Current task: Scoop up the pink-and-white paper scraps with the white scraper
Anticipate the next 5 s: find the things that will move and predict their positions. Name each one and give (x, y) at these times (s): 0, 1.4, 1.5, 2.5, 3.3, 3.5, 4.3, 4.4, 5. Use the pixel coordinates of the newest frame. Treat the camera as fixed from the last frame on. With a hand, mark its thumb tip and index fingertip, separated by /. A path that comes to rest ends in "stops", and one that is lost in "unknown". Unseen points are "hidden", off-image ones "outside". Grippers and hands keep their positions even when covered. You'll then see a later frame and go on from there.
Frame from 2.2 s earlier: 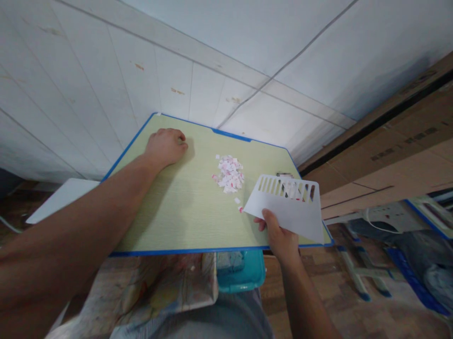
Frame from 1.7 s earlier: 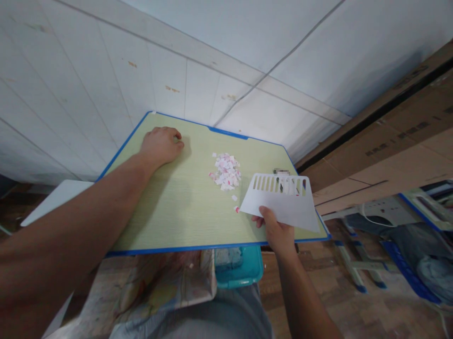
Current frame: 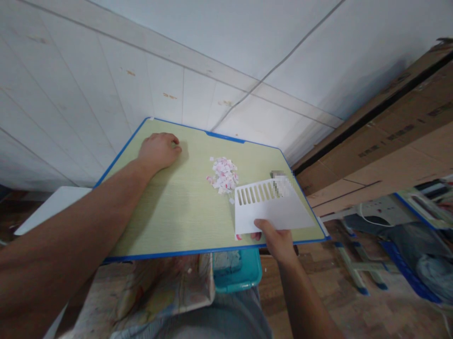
white slotted plastic scraper: (269, 206) (269, 209) (270, 208) (271, 207) (270, 194) (268, 194) (271, 203) stops
white paper scrap: (232, 201) (232, 201) (232, 201) (232, 201) (233, 213) (233, 214) (235, 225) (236, 227) (238, 234)
right hand: (255, 220)/(259, 237) (257, 224)/(263, 236) (258, 223)/(264, 236) (258, 220)/(264, 238) (255, 205)/(254, 218) (252, 204)/(252, 216) (254, 213)/(256, 233) (254, 215)/(257, 234) (257, 218)/(260, 236)

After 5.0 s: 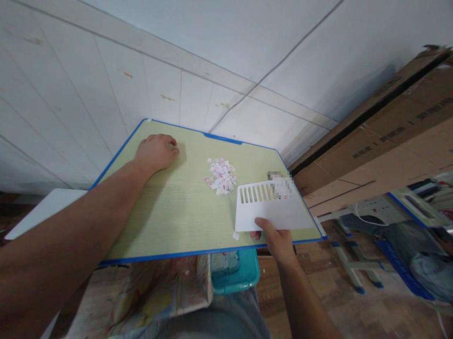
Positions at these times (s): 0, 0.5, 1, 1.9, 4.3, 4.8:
white slotted plastic scraper: (270, 205) (268, 208) (266, 208) (265, 186) (234, 167) (228, 170)
white paper scrap: (236, 235) (238, 241) (239, 245) hidden hidden hidden
left hand: (175, 149)/(174, 146) (176, 148)/(174, 145) (173, 147)/(172, 145) (170, 150)/(171, 148) (185, 148)/(187, 147) (187, 148)/(187, 147)
right hand: (255, 219)/(258, 236) (255, 222)/(260, 236) (253, 225)/(258, 235) (246, 194)/(249, 202) (220, 184)/(228, 187) unknown

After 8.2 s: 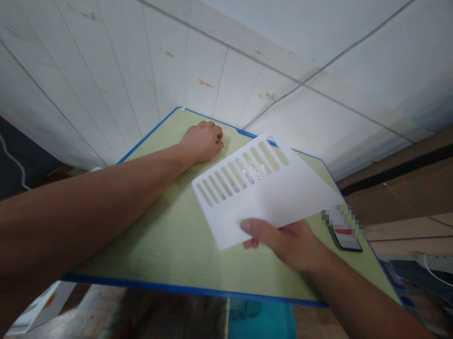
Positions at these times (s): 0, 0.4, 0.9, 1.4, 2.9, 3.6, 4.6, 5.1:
white slotted plastic scraper: (260, 191) (281, 176) (292, 170) (276, 177) (244, 207) (241, 216) (304, 163) (291, 166)
right hand: (236, 225)/(248, 240) (249, 200)/(260, 212) (257, 189)/(267, 207) (247, 202)/(257, 217) (224, 246)/(231, 260) (217, 263)/(213, 265) (272, 181)/(278, 202) (265, 190)/(271, 202)

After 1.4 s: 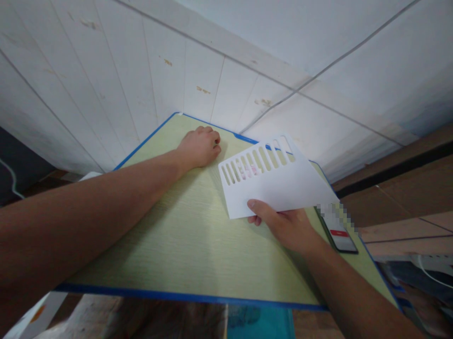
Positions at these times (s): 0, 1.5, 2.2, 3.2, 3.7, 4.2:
white slotted plastic scraper: (273, 181) (242, 212) (239, 221) (300, 167) (287, 171) (275, 177)
right hand: (245, 206)/(255, 221) (223, 251)/(229, 265) (215, 269)/(211, 271) (269, 185)/(275, 206) (262, 194)/(268, 206) (253, 205)/(263, 217)

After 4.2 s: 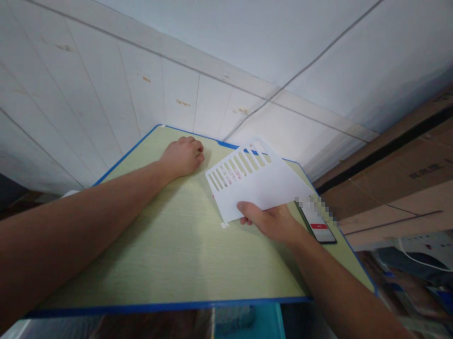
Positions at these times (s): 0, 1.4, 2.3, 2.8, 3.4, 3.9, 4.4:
white slotted plastic scraper: (253, 181) (273, 211) (276, 215) (276, 212) (281, 194) (272, 184) (278, 186)
left hand: (200, 154)/(201, 153) (167, 169)/(165, 159) (154, 197)/(157, 181) stops
right hand: (235, 210)/(244, 220) (250, 226)/(253, 241) (257, 219)/(258, 214) (256, 216)/(257, 212) (254, 197)/(256, 193) (248, 189)/(252, 186) (252, 191)/(256, 188)

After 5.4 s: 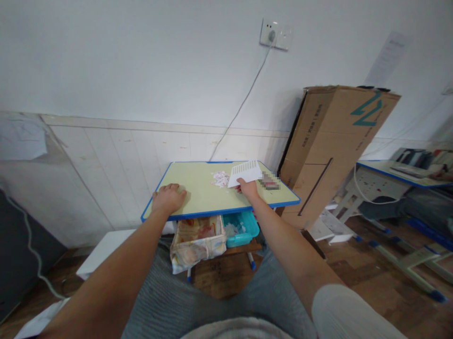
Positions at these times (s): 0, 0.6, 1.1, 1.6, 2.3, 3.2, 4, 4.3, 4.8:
white slotted plastic scraper: hidden (243, 176) (246, 181) (246, 182) (244, 183) (252, 173) (244, 174) (245, 174) (241, 177)

